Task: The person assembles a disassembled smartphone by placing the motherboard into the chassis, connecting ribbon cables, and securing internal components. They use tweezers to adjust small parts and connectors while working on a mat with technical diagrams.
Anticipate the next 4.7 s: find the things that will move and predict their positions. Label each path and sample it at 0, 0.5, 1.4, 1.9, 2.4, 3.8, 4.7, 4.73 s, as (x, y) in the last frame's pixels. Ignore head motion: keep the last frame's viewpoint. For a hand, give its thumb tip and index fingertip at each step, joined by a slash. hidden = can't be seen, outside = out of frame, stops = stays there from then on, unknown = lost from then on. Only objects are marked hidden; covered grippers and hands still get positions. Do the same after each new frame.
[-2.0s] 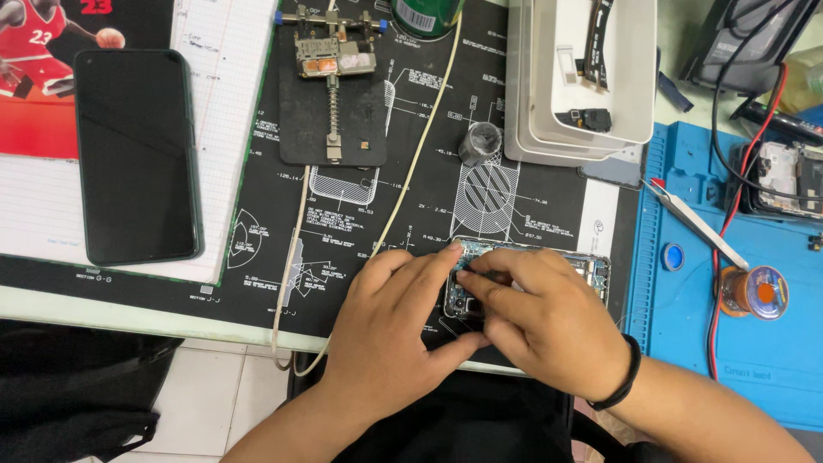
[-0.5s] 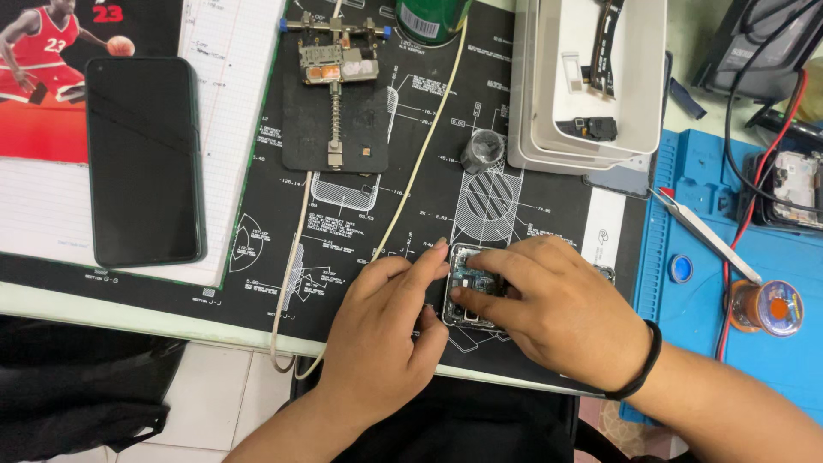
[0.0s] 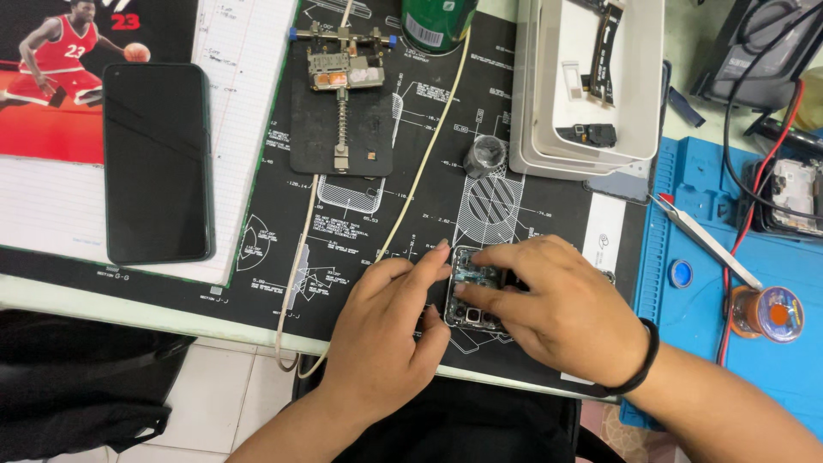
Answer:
left hand: (433, 314)/(442, 246) (436, 312)/(443, 246) (436, 311)/(442, 245) (457, 278)/(441, 227) (457, 280)/(444, 233) (461, 319)/(445, 242) stops
right hand: (498, 310)/(463, 290) (488, 311)/(463, 286) (484, 313)/(457, 289) (548, 314)/(510, 289) (514, 331)/(484, 311) (516, 330)/(491, 307) (490, 381)/(492, 333) (490, 380)/(491, 333)

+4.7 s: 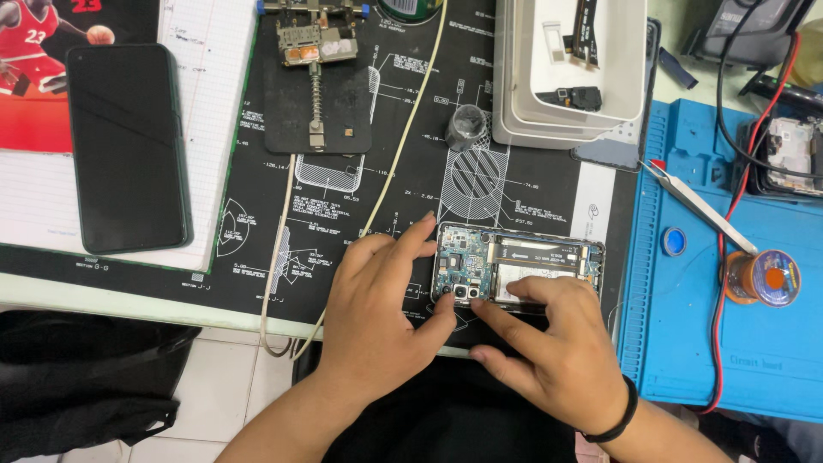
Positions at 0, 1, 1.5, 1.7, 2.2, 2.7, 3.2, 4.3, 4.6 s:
opened smartphone chassis with blue motherboard: (518, 270) (517, 268) (521, 271) (517, 272) (517, 273) (518, 273) (528, 266) (498, 305) (498, 303)
left hand: (446, 299)/(430, 220) (444, 306)/(434, 223) (449, 309)/(446, 236) (450, 311)/(447, 239) (464, 313)/(447, 246) (496, 360)/(440, 227) (489, 319)/(450, 239) (497, 282)/(499, 287) (497, 280)/(493, 293)
right hand: (479, 356)/(479, 308) (488, 348)/(503, 291) (500, 322)/(497, 292) (503, 317)/(498, 297) (515, 251)/(503, 227) (529, 329)/(521, 226) (514, 326)/(568, 233) (555, 287)/(561, 268) (556, 284)/(565, 268)

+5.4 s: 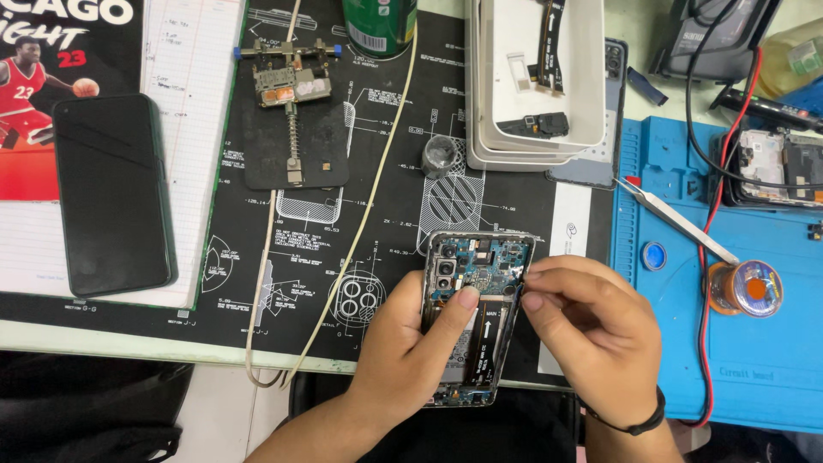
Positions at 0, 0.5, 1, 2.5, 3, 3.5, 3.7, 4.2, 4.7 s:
right hand: (530, 302)/(537, 284) (525, 300)/(531, 268) (524, 297)/(535, 274) (529, 290)/(544, 249) (532, 288)/(541, 256) (532, 288)/(540, 262) (531, 287)/(539, 261) (534, 291)/(540, 265) (534, 295)/(540, 258)

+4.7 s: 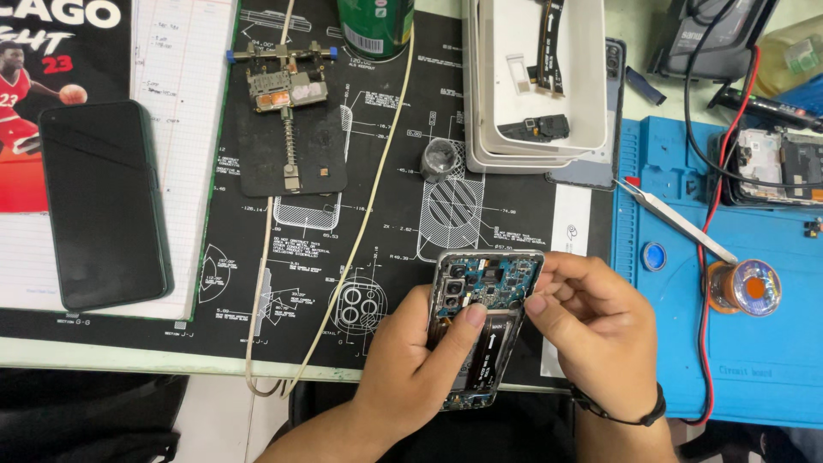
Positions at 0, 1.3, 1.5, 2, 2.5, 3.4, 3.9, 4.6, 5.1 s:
right hand: (533, 299)/(538, 261) (524, 308)/(534, 297) (524, 310)/(529, 300) (523, 302)/(531, 291) (524, 306)/(526, 294) (526, 316)/(526, 299) (520, 313)/(521, 293) (510, 313)/(511, 290) (515, 313)/(519, 292)

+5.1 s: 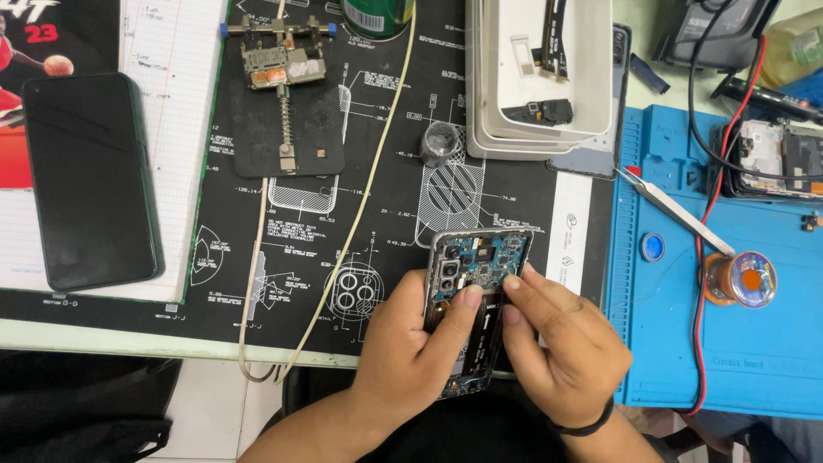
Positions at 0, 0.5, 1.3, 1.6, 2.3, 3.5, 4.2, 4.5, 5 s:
opened smartphone chassis with blue motherboard: (469, 314) (469, 316) (469, 318) (475, 320) (455, 309) (481, 302) stops
left hand: (472, 298)/(463, 301) (471, 299)/(461, 309) (471, 300)/(461, 312) (475, 303)/(465, 313) (455, 290)/(455, 291) (419, 302)/(411, 251) (415, 298)/(412, 260) (412, 295)/(416, 272) (408, 304)/(425, 280)
right hand: (515, 305)/(520, 284) (520, 278)/(527, 251) (521, 283)/(526, 260) (527, 282)/(530, 261) (493, 314)/(510, 255) (514, 351)/(482, 259) (471, 358)/(458, 335) (470, 355)/(463, 319) (459, 355)/(461, 310)

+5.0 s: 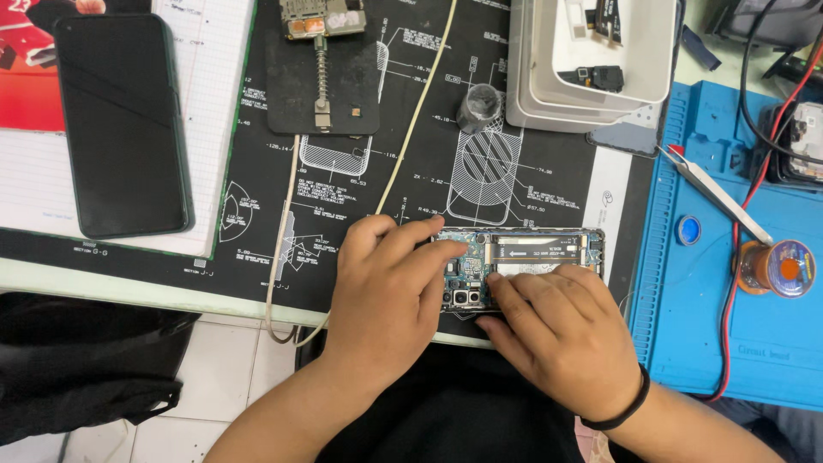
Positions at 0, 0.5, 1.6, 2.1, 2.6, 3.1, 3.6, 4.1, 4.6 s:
left hand: (437, 269)/(456, 245) (437, 271)/(458, 252) (440, 261)/(447, 240) (439, 276)/(433, 218) (438, 296)/(432, 220) (437, 293)/(431, 217) (435, 292)/(432, 218) (438, 275)/(434, 215) (437, 276)/(433, 217)
right hand: (485, 324)/(492, 278) (472, 327)/(489, 277) (488, 335)/(486, 282) (477, 334)/(461, 243) (483, 335)/(468, 247) (473, 371)/(472, 319) (485, 348)/(485, 275) (470, 327)/(460, 254) (487, 320)/(477, 249)

